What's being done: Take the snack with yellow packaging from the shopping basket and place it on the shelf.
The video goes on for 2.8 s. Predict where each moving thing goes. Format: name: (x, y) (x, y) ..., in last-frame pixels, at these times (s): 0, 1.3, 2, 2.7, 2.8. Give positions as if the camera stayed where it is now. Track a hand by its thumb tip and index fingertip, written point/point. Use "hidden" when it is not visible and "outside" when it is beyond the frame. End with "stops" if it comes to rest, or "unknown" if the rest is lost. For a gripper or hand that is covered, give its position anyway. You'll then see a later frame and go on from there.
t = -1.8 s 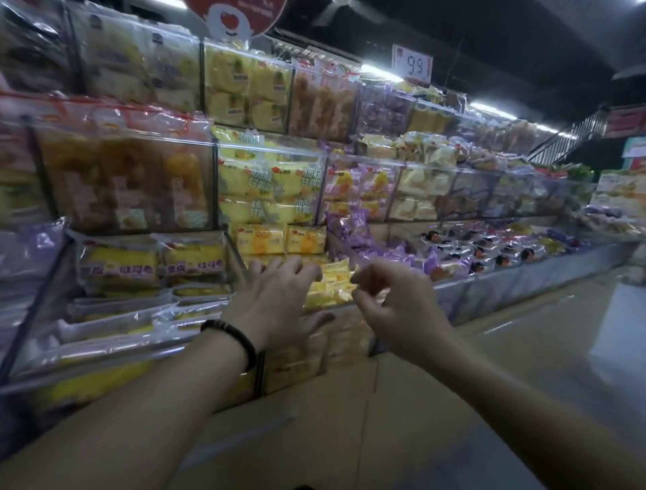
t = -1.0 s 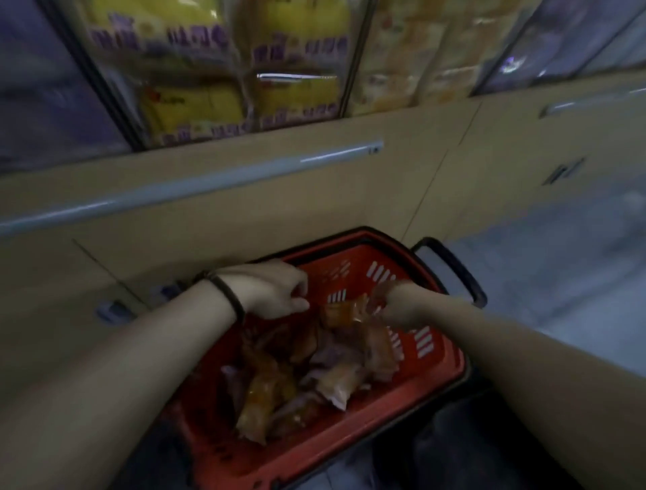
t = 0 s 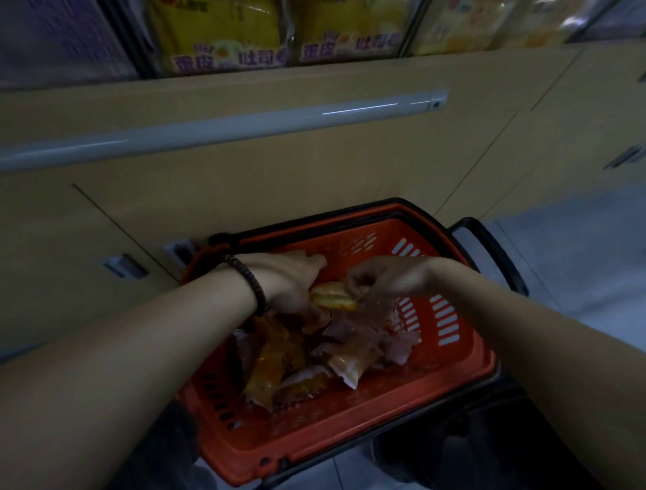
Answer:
small yellow snack packet: (333, 296) (282, 254) (314, 175) outside outside
small yellow snack packet: hidden (355, 254) (402, 157) outside outside
left hand: (327, 322)/(322, 271) (277, 268)/(284, 230) (307, 191)/(336, 151) outside outside
right hand: (364, 309)/(365, 300) (374, 266)/(360, 234) (441, 143)/(420, 115) outside unknown

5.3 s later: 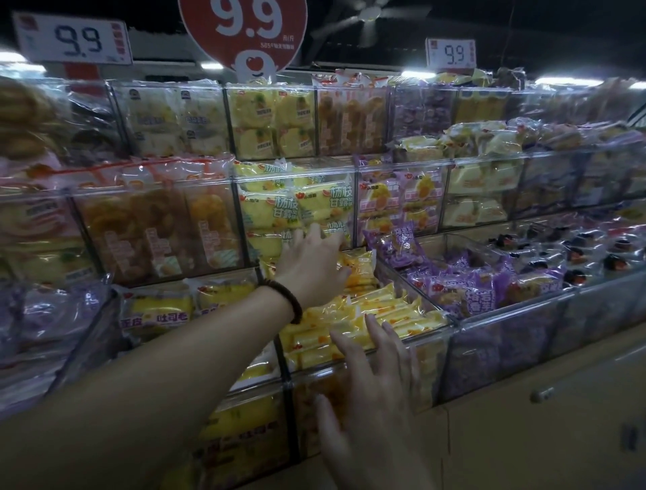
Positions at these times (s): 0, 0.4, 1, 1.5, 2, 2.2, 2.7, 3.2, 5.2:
small yellow snack packet: (275, 269) (280, 283) hidden hidden hidden hidden hidden hidden hidden
small yellow snack packet: outside outside outside outside outside outside outside outside (312, 276)
small yellow snack packet: outside outside outside outside outside outside outside outside (359, 262)

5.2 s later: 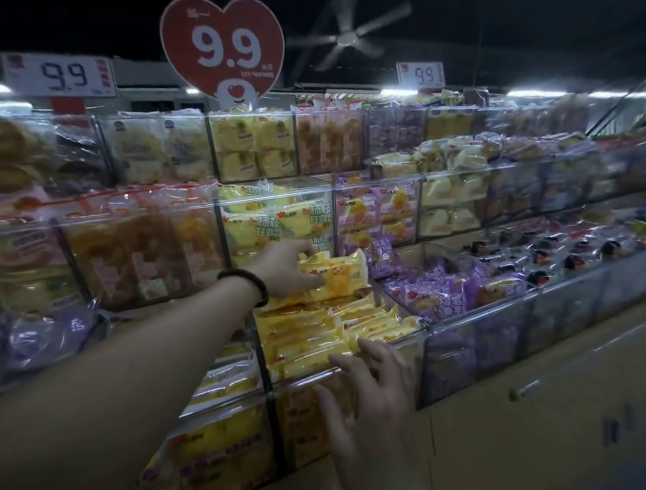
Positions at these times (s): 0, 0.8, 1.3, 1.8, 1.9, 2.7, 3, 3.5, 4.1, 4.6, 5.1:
small yellow snack packet: (295, 290) (286, 295) (281, 298) stops
small yellow snack packet: (340, 275) (340, 283) (340, 288) stops
right hand: (321, 388)/(331, 358) (319, 394)/(332, 351) (301, 424)/(311, 382) outside outside outside outside outside outside outside outside

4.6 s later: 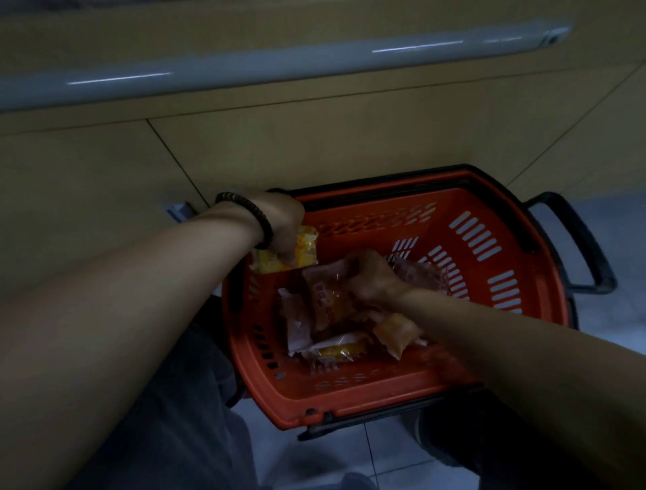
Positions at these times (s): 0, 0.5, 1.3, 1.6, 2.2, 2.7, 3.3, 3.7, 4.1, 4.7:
small yellow snack packet: (286, 253) (315, 238) outside hidden hidden outside outside stops
toast roll packet with purple lettering: (331, 293) (409, 235) hidden hidden hidden hidden hidden hidden outside outside
left hand: (297, 260)/(282, 239) (335, 244)/(358, 214) unknown
right hand: (329, 286)/(334, 278) (397, 209)/(405, 207) unknown

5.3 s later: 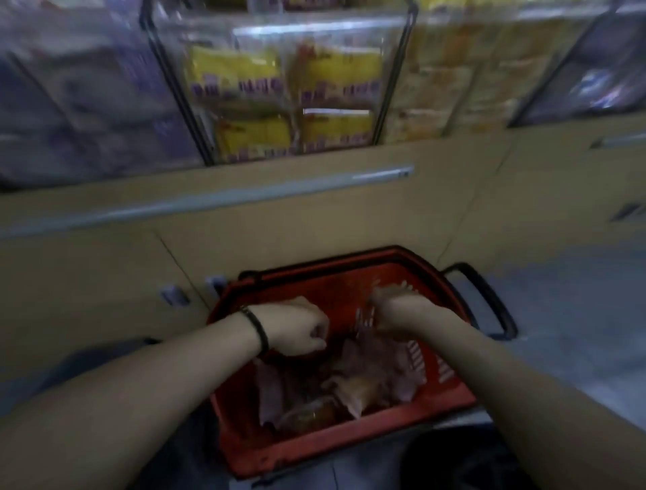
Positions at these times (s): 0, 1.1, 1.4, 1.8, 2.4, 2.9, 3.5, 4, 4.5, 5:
small yellow snack packet: hidden (307, 330) (293, 326) (294, 320) (289, 305) (303, 255) (342, 52) outside outside outside
toast roll packet with purple lettering: hidden (356, 360) (353, 358) (356, 363) (339, 292) (344, 226) (330, 91) outside outside outside
left hand: (323, 347)/(318, 343) (309, 330)/(304, 315) (295, 323)/(289, 297) (290, 317)/(288, 310) (287, 300)/(289, 262) (291, 202)/(306, 227) (285, 69)/(294, 68) outside outside outside
right hand: (371, 328)/(371, 318) (323, 340)/(320, 339) (353, 372)/(358, 349) (352, 381)/(359, 342) (335, 299)/(343, 296) (354, 243)/(337, 220) (358, 145)/(360, 85) outside outside outside

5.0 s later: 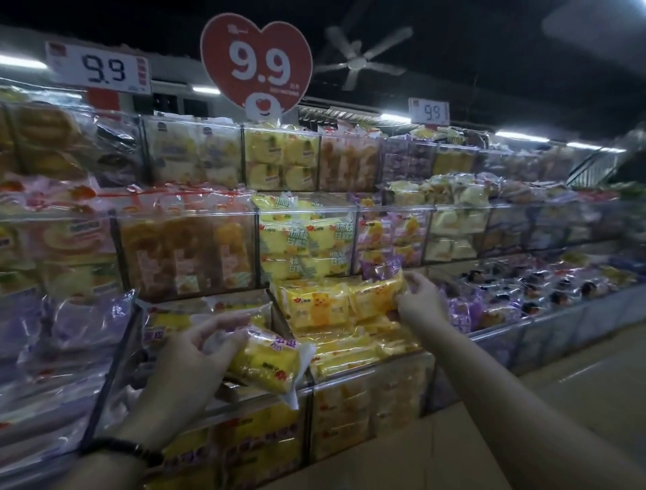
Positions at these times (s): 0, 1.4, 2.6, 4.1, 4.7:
toast roll packet with purple lettering: (264, 360) (203, 323) (182, 340) hidden hidden
left hand: (247, 330)/(256, 320) (212, 324)/(179, 287) (158, 335)/(195, 315) outside outside
right hand: (393, 298)/(398, 271) (222, 345)/(220, 295) (216, 340)/(224, 320) outside outside

